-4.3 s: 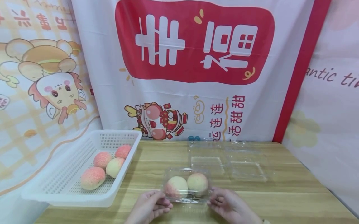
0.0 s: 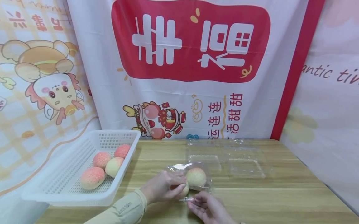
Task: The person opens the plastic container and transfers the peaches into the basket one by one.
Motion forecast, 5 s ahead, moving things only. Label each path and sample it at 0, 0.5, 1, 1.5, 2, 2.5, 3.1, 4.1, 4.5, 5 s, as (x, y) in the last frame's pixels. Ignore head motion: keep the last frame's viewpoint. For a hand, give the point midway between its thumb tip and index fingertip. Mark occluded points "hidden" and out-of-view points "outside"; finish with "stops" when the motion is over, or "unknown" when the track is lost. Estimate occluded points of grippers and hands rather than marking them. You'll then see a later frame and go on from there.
left hand: (184, 185) (182, 185) (179, 181) (179, 180) (179, 172) (180, 157) (176, 133) (174, 179) stops
right hand: (192, 195) (190, 198) (190, 197) (198, 195) (199, 193) (200, 195) stops

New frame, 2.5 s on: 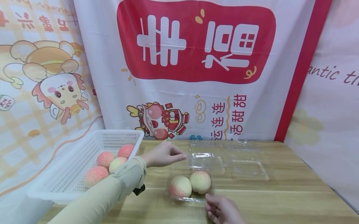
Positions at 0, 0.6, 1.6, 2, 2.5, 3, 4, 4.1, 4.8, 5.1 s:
left hand: (184, 158) (179, 134) (177, 180) (179, 182) (180, 180) (183, 184) (185, 186) (185, 187) (185, 193) (185, 192)

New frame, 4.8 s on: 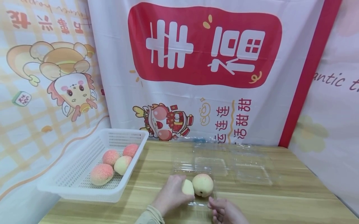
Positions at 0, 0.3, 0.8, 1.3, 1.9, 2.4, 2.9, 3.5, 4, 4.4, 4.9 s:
yellow-pink peach: (186, 188) (186, 187) (188, 180) (189, 177) (184, 168) (184, 151) (176, 142) (145, 127) (126, 139) (122, 146) (121, 150)
left hand: (189, 193) (189, 192) (191, 177) (188, 170) (182, 160) (181, 144) (173, 134) (143, 121) (127, 135) (125, 140) (124, 144)

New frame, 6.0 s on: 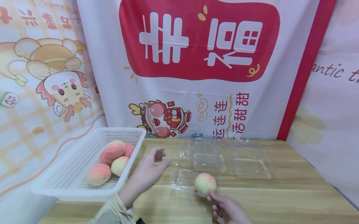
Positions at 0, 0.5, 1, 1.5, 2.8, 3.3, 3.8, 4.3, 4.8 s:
clear plastic clamshell container: (195, 176) (193, 178) (190, 180) stops
yellow-pink peach: (205, 184) (205, 184) (205, 184) (200, 190) (199, 191) (198, 191) (198, 190) (197, 187) (195, 184)
left hand: (166, 153) (183, 177) (186, 182) (189, 181) (198, 187) (198, 187) (198, 187) (197, 184) (194, 180)

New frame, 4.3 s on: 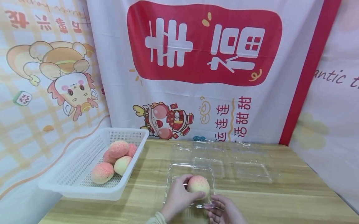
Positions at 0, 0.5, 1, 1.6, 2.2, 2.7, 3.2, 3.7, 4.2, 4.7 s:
yellow-pink peach: (198, 187) (197, 184) (196, 182) (194, 180) (191, 171) (185, 164) (183, 161) (180, 155) (172, 147) (153, 126)
left hand: (198, 185) (195, 181) (194, 178) (192, 176) (187, 168) (181, 161) (179, 158) (175, 152) (168, 143) (149, 123)

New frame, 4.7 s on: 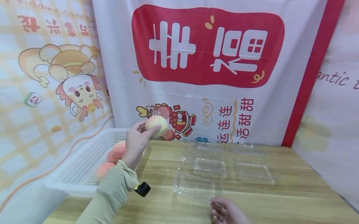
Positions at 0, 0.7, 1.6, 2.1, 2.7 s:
yellow-pink peach: (156, 126) (122, 130) (101, 148) (108, 155) (112, 161)
left hand: (153, 124) (121, 125) (100, 145) (107, 153) (112, 160)

